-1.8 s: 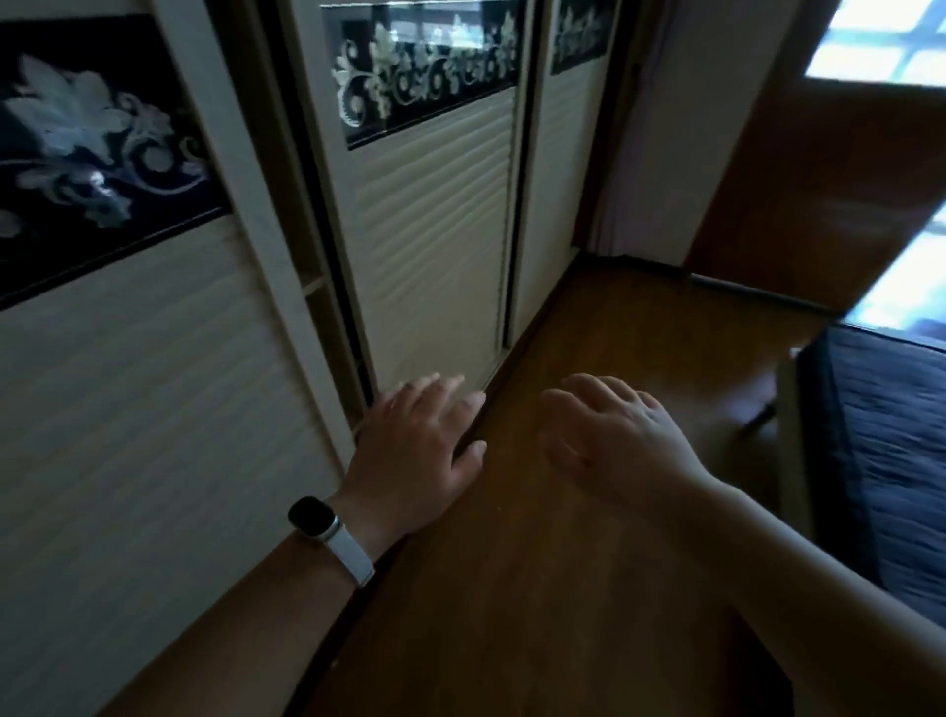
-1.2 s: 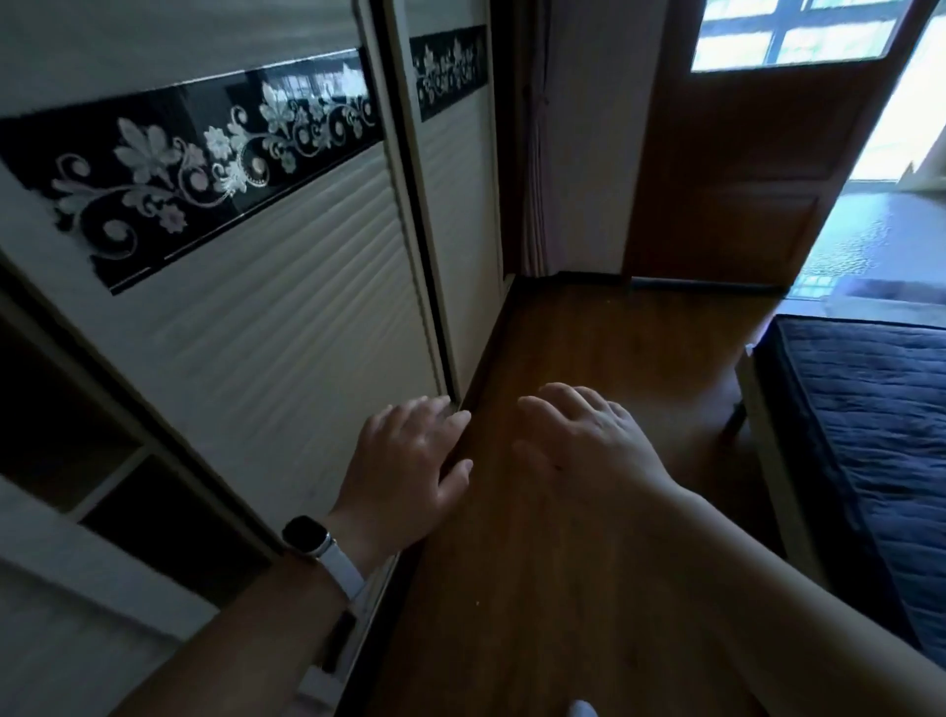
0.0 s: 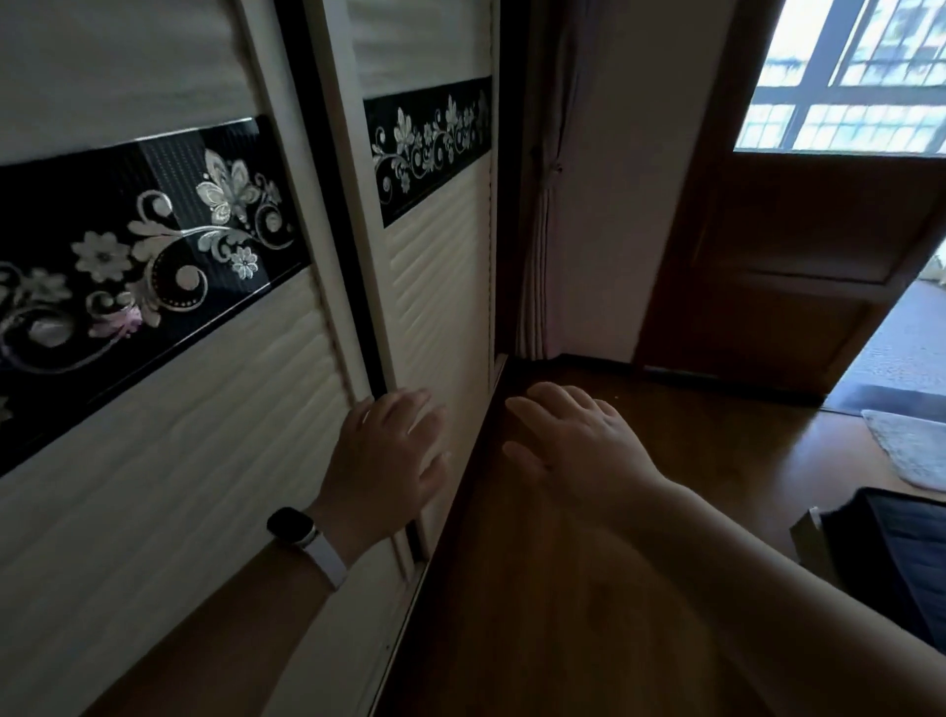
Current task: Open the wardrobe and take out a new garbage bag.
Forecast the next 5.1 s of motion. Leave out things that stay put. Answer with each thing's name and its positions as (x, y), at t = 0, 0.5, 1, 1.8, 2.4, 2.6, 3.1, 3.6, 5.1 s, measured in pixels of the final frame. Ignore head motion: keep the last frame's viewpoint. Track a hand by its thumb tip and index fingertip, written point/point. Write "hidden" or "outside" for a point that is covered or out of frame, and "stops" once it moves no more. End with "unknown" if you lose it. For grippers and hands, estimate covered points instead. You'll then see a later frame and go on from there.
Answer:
white sliding wardrobe door with floral band: (440, 251) (440, 251) (440, 251) (402, 187) (423, 183) (427, 176) (451, 156) (469, 141) (465, 176)
left hand: (441, 455)/(437, 416) (419, 342)/(410, 313) (392, 219)/(371, 187) (373, 181)/(345, 136) (387, 182)/(363, 135) (395, 177)/(373, 131) (426, 155)/(408, 118) (444, 151)/(430, 112) (340, 278)/(315, 263)
right hand: (503, 445)/(507, 400) (478, 305)/(473, 281) (453, 207)/(434, 187) (372, 169)/(366, 124) (385, 160)/(378, 118) (393, 156)/(388, 114) (420, 145)/(418, 106) (442, 135)/(439, 104) (379, 252)/(363, 244)

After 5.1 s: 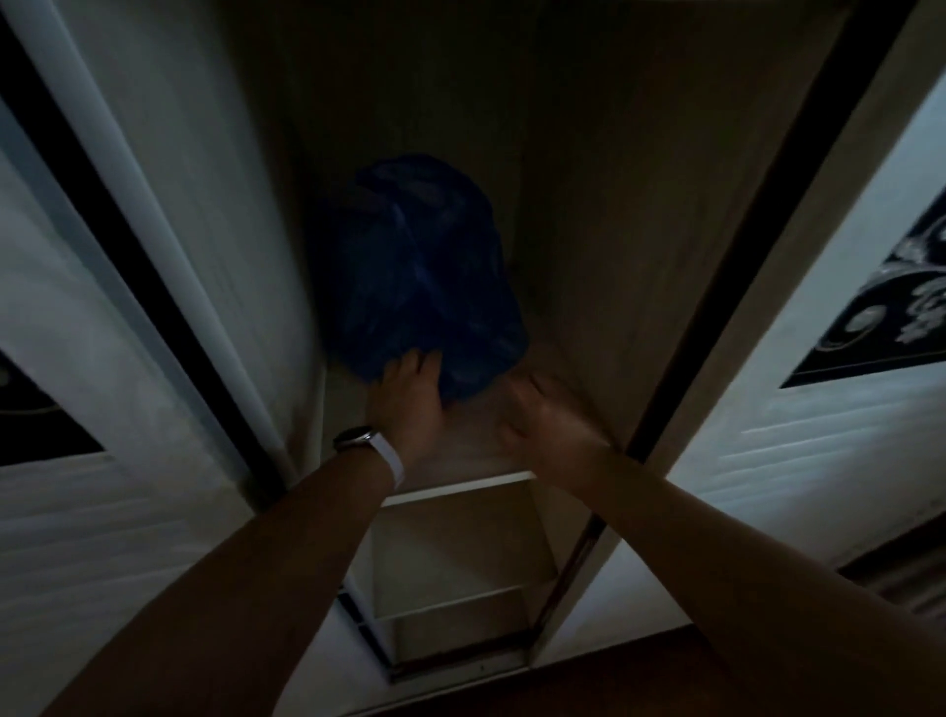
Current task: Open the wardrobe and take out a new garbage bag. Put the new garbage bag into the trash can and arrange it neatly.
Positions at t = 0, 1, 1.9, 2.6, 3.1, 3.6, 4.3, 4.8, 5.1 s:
blue plastic garbage bag: (421, 278) (441, 341) (427, 430) (462, 529) (544, 716) hidden hidden hidden hidden
left hand: (445, 399)/(435, 354) (441, 451)/(419, 407) (388, 375)/(375, 376) (359, 452)/(337, 445) (604, 618)/(595, 602) unknown
right hand: (500, 417)/(502, 380) (466, 451)/(462, 441) (458, 311)/(478, 240) (535, 408)/(535, 422) outside unknown

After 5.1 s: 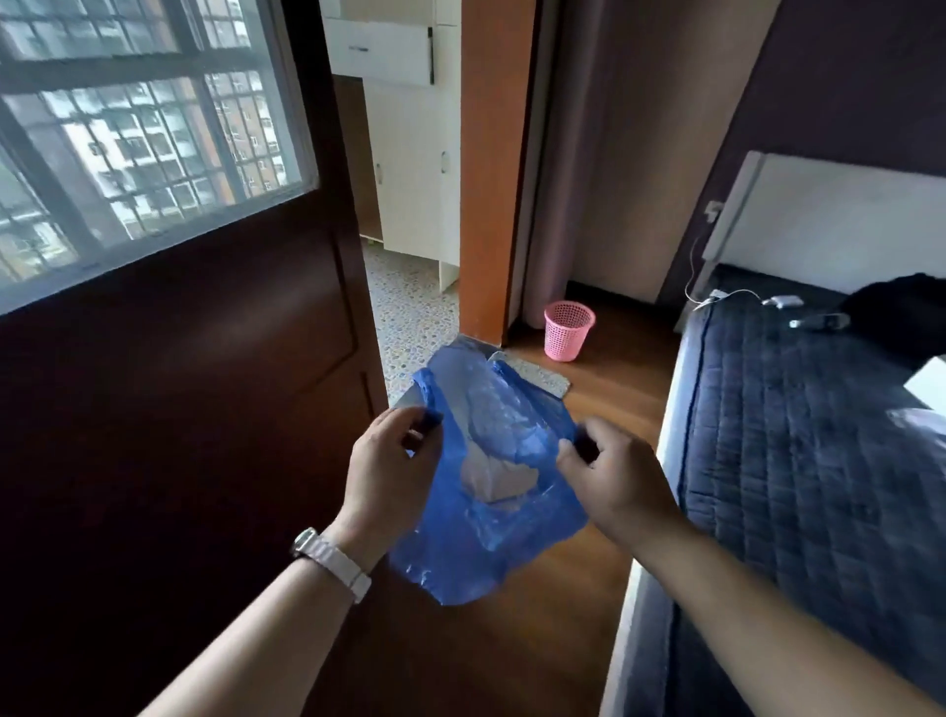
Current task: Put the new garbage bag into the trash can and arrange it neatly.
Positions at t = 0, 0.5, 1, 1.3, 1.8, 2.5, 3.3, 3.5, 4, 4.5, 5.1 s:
blue plastic garbage bag: (485, 480) (534, 384) (621, 275) (642, 246) (643, 215) (647, 199) (620, 188) (611, 193) (587, 231) (577, 279) (591, 285)
left hand: (438, 427)/(447, 423) (504, 331)/(504, 326) (606, 227)/(602, 233) (625, 217)/(626, 219) (636, 190)/(637, 189) (642, 179)/(645, 175) (604, 185)/(606, 184) (594, 192)/(595, 193) (576, 240)/(580, 234) (572, 292)/(573, 289) (578, 291)/(575, 290)
right hand: (565, 444)/(576, 455) (593, 337)/(610, 342) (668, 263)/(672, 268) (686, 248)/(691, 253) (681, 210)/(687, 208) (675, 189)/(681, 191) (642, 191)/(640, 191) (631, 187)/(629, 189) (600, 234)/(599, 234) (583, 284)/(583, 279) (594, 285)/(595, 282)

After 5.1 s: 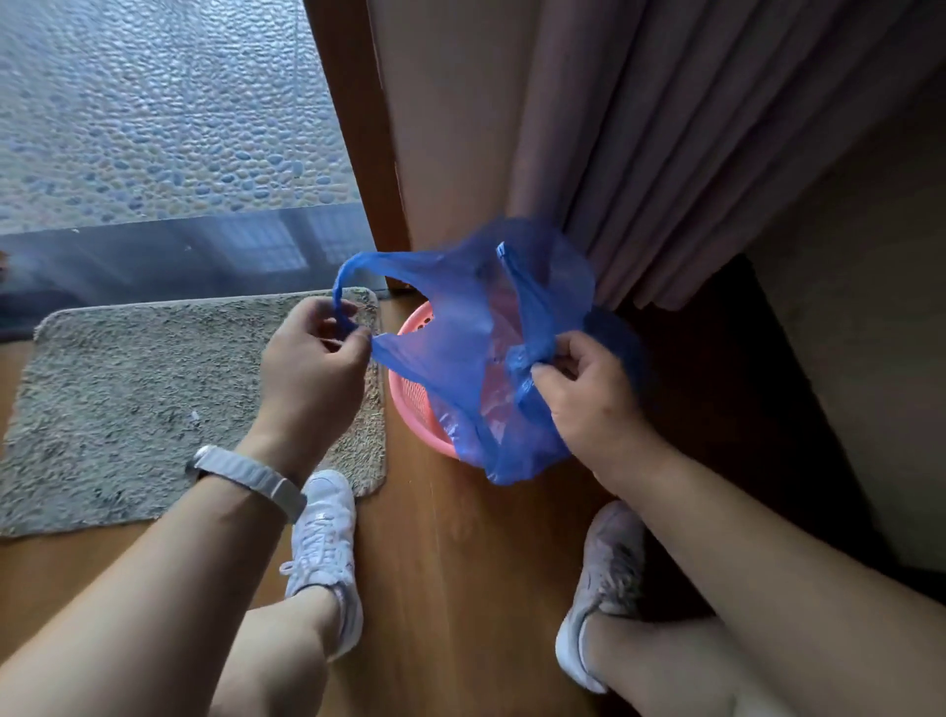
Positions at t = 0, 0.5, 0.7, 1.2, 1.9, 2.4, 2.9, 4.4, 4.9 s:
blue plastic garbage bag: (495, 355) (559, 343) (559, 351) (541, 338) (470, 341) (467, 355) (472, 329) (501, 345) (489, 366)
left hand: (367, 329)/(365, 313) (541, 412)/(532, 357) (556, 363)/(507, 319) (543, 355)/(555, 341) (413, 335)/(413, 343) (442, 350)/(440, 354) (462, 354)/(470, 338) (487, 378)/(491, 375) (432, 387)/(427, 325)
right hand: (534, 365)/(531, 361) (599, 346)/(595, 347) (591, 369)/(587, 368) (555, 349)/(536, 337) (495, 425)/(498, 376) (501, 395)/(491, 390) (488, 377)/(486, 349) (496, 368)/(498, 369) (534, 395)/(540, 334)

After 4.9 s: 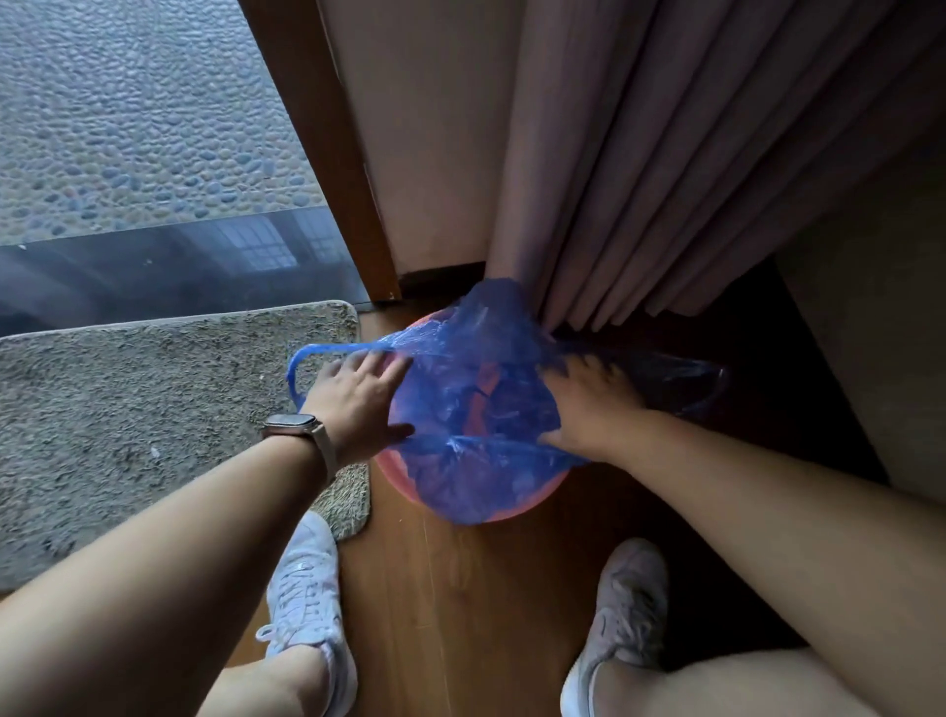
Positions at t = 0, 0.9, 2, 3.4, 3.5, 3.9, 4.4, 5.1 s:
blue plastic garbage bag: (480, 402) (476, 417) (468, 409) (456, 428) (458, 428) (460, 432) (451, 444) (453, 434)
left hand: (413, 430)/(406, 355) (395, 401)/(427, 353) (375, 380)/(388, 322) (347, 348)/(357, 333) (372, 342)/(380, 332) (418, 330)/(404, 344) (365, 356)/(358, 362) (398, 354)/(378, 355)
right hand: (535, 436)/(539, 362) (542, 398)/(540, 387) (521, 356)/(536, 330) (503, 356)/(500, 337) (503, 357)/(492, 324) (497, 358)/(480, 318) (495, 363)/(488, 343) (500, 360)/(502, 348)

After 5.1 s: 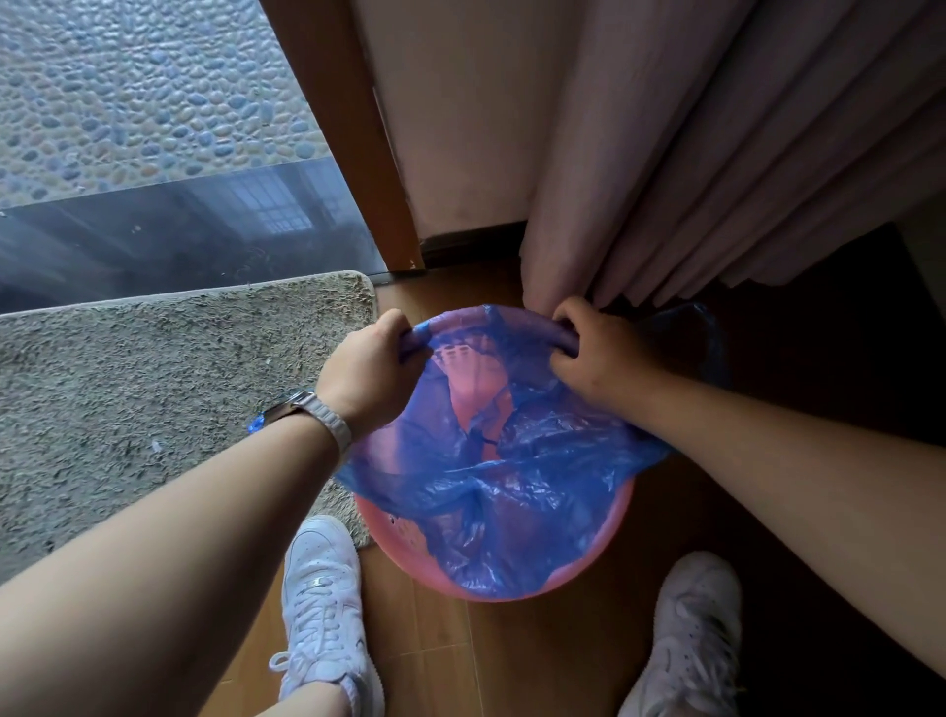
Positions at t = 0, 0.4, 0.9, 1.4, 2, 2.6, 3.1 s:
blue plastic garbage bag: (495, 446) (499, 443) (515, 446) (508, 438) (513, 443) (501, 386) (508, 427)
pink perforated trash can: (495, 454) (495, 454) (495, 454) (495, 454) (495, 454) (508, 400) (514, 439)
left hand: (424, 345)/(398, 347) (445, 412)/(430, 379) (501, 543)/(474, 509) (432, 533)/(438, 501) (390, 570)/(412, 565) (411, 430)/(388, 447) (385, 442)/(365, 468)
right hand: (554, 352)/(557, 337) (585, 414)/(591, 365) (573, 592)/(591, 518) (611, 522)/(603, 512) (646, 544)/(642, 550) (615, 444)/(618, 467) (622, 443)/(618, 437)

